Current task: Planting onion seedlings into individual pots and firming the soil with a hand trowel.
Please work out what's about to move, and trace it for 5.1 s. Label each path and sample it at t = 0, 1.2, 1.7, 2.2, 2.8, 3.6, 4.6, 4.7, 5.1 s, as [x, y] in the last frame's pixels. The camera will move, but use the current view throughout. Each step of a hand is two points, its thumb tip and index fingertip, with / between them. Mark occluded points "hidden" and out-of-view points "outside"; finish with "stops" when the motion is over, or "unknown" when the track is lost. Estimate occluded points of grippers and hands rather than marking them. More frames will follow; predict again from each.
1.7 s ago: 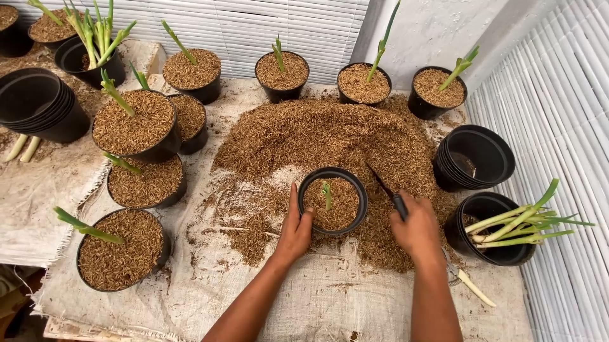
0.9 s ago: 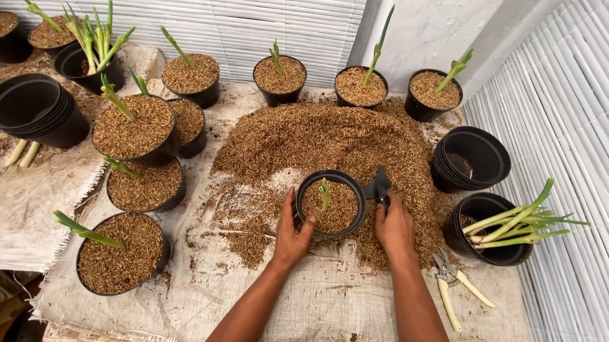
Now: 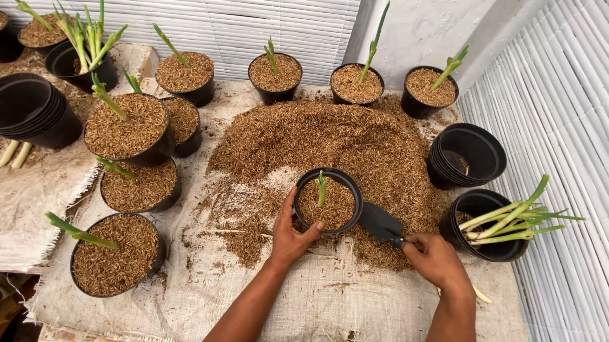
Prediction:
black hand trowel: [389, 231] [372, 185] [373, 192] [412, 174] [387, 177] [392, 188] [392, 199] [392, 202] [388, 202]
left hand: [322, 223]/[293, 187] [301, 210]/[289, 184] [310, 215]/[291, 188] [310, 216]/[291, 187] [308, 216]/[291, 187] [307, 213]/[293, 186] [297, 206]/[295, 190] [304, 213]/[295, 191] [307, 215]/[289, 189]
right hand: [405, 246]/[403, 255] [381, 206]/[382, 201] [392, 217]/[395, 203] [383, 183]/[388, 175] [371, 182]/[367, 189] [382, 196]/[383, 222] [378, 207]/[385, 241] [376, 202]/[375, 217] [374, 211]/[374, 233]

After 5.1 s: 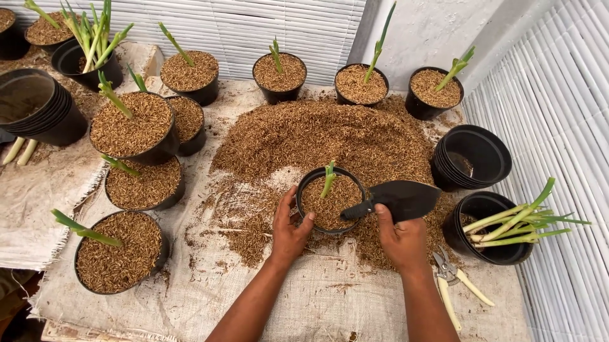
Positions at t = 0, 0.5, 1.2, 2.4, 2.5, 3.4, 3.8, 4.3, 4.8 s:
black hand trowel: [392, 202] [397, 197] [389, 189] [398, 176] [392, 180] [378, 197] [375, 187] [381, 190] [384, 183]
right hand: [378, 211]/[377, 234] [384, 206]/[388, 237] [376, 191]/[378, 219] [393, 200]/[409, 185] [391, 204]/[401, 188] [380, 219]/[384, 213] [376, 202]/[381, 200] [397, 216]/[401, 206] [387, 216]/[395, 198]

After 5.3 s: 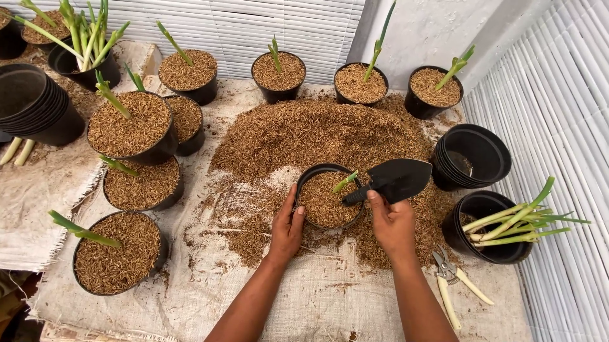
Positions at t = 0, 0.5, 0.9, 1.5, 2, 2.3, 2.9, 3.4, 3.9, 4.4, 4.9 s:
black hand trowel: [388, 182] [389, 185] [403, 190] [388, 201] [400, 199] [392, 196] [382, 201] [395, 201] [390, 196] [384, 196] [389, 193]
left hand: [301, 212]/[297, 189] [315, 222]/[292, 186] [312, 219]/[293, 186] [312, 220]/[294, 187] [311, 216]/[294, 185] [314, 218]/[294, 184] [313, 219]/[292, 185] [305, 216]/[296, 191] [301, 210]/[293, 185] [303, 211]/[292, 186] [313, 220]/[292, 185]
right hand: [371, 199]/[370, 199] [377, 185]/[372, 200] [390, 196]/[380, 207] [373, 210]/[371, 223] [388, 203]/[382, 214] [375, 200]/[373, 213] [368, 211]/[364, 224] [386, 214]/[383, 227] [378, 208]/[378, 223] [373, 210]/[376, 226] [394, 197]/[389, 202]

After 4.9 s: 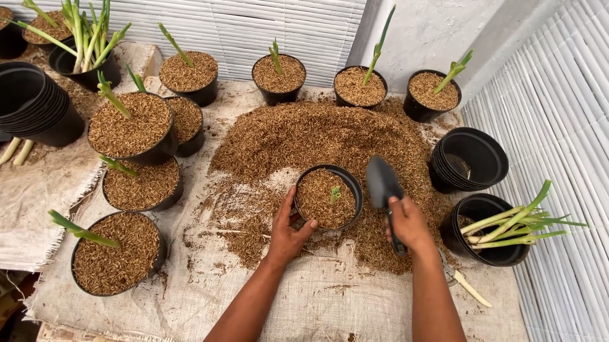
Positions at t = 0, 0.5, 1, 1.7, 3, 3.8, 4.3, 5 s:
black hand trowel: [387, 195] [395, 188] [380, 183] [372, 193] [368, 194] [383, 190] [370, 202] [417, 183]
right hand: [392, 199]/[387, 204] [398, 217]/[408, 199] [386, 212]/[390, 188] [377, 219]/[380, 211] [372, 216]/[373, 212] [397, 210]/[398, 200] [386, 229]/[388, 219] [383, 194]/[385, 183]

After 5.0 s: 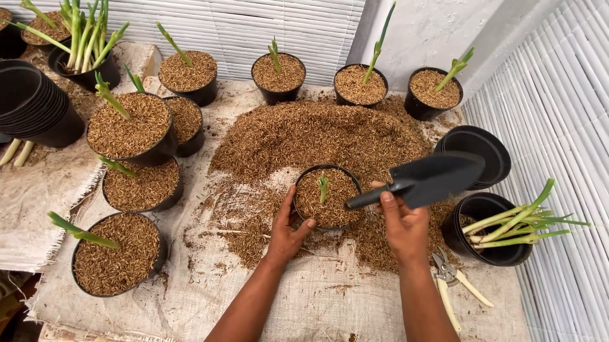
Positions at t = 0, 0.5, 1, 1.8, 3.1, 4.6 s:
black hand trowel: [419, 182] [392, 196] [398, 203] [406, 193] [400, 197] [404, 166]
left hand: [312, 221]/[292, 188] [313, 220]/[293, 187] [313, 219]/[294, 185] [313, 221]/[292, 187] [311, 219]/[292, 185] [301, 214]/[294, 191]
right hand: [385, 193]/[386, 181] [378, 206]/[373, 221] [384, 215]/[385, 234] [388, 199]/[383, 215] [383, 207]/[379, 221] [393, 190]/[407, 183]

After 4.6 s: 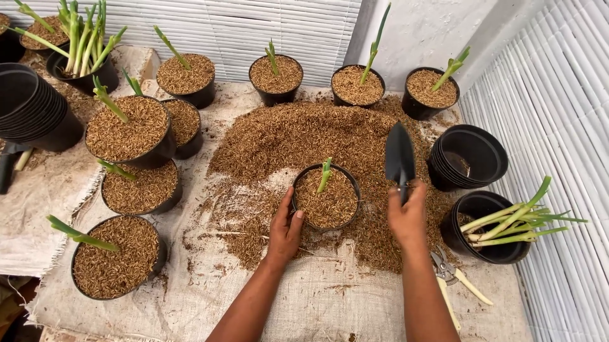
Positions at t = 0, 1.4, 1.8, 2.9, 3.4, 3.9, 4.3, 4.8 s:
black hand trowel: [401, 166] [377, 180] [390, 216] [373, 191] [377, 209] [372, 204] [380, 189] [435, 196]
left hand: [299, 215]/[292, 193] [301, 217]/[289, 192] [306, 216]/[289, 186] [309, 219]/[290, 187] [313, 219]/[291, 185] [313, 218]/[290, 185] [309, 215]/[292, 185] [300, 212]/[290, 186]
right hand: [390, 191]/[404, 184] [379, 202]/[390, 188] [402, 239]/[409, 231] [378, 206]/[380, 205] [395, 235]/[391, 234] [388, 230]/[389, 224] [387, 219]/[397, 197] [399, 194]/[404, 181]

